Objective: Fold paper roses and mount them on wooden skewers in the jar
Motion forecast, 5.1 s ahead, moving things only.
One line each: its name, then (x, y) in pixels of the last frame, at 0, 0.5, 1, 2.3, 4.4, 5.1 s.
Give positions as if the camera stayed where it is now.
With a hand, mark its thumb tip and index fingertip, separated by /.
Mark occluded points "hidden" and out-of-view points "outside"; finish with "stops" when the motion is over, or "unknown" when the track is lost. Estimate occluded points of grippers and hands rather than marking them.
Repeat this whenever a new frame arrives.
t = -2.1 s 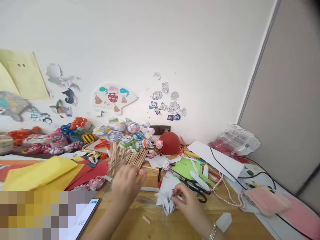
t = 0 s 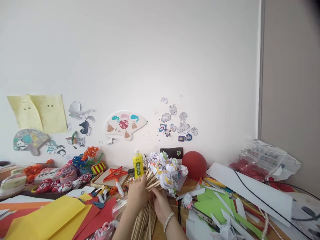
bunch of paper roses on skewers: (161, 173) (134, 167) (121, 169) (121, 169) (124, 171) (127, 173)
clear jar: (120, 209) (134, 222) (133, 218) (135, 218) (134, 219) (134, 222)
left hand: (149, 190)/(148, 181) (139, 188)/(138, 180) (135, 188)/(136, 179) (131, 194)/(130, 188) (133, 195)/(133, 185) (134, 195)/(134, 185)
right hand: (154, 187)/(154, 177) (130, 186)/(138, 170) (123, 195)/(130, 178) (129, 194)/(128, 180) (169, 171)/(168, 170) (144, 197)/(142, 197)

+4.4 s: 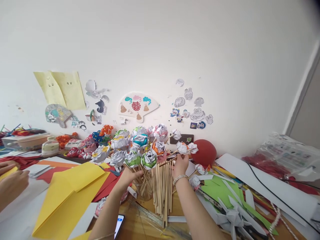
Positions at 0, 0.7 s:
right hand: (178, 153)/(177, 152) (155, 172)/(152, 172)

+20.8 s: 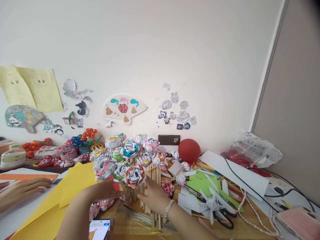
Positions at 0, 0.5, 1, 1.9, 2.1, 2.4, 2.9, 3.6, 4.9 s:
pink paper rose: (167, 188) (166, 190) (171, 185) (171, 208) (159, 196) (150, 190) (149, 189) (151, 193) (157, 200)
wooden skewer: hidden hidden hidden hidden hidden hidden hidden (168, 191) (194, 190)
left hand: (124, 192)/(116, 197) (118, 205)/(118, 212) (161, 201)/(160, 181) (171, 213)/(170, 198) (160, 199)/(158, 188) (152, 192)/(148, 182) (151, 192)/(147, 181) (153, 196)/(149, 184) (160, 203)/(155, 194)
right hand: (140, 196)/(137, 176) (171, 204)/(164, 184) (171, 188)/(168, 184) (182, 214)/(177, 207) unknown

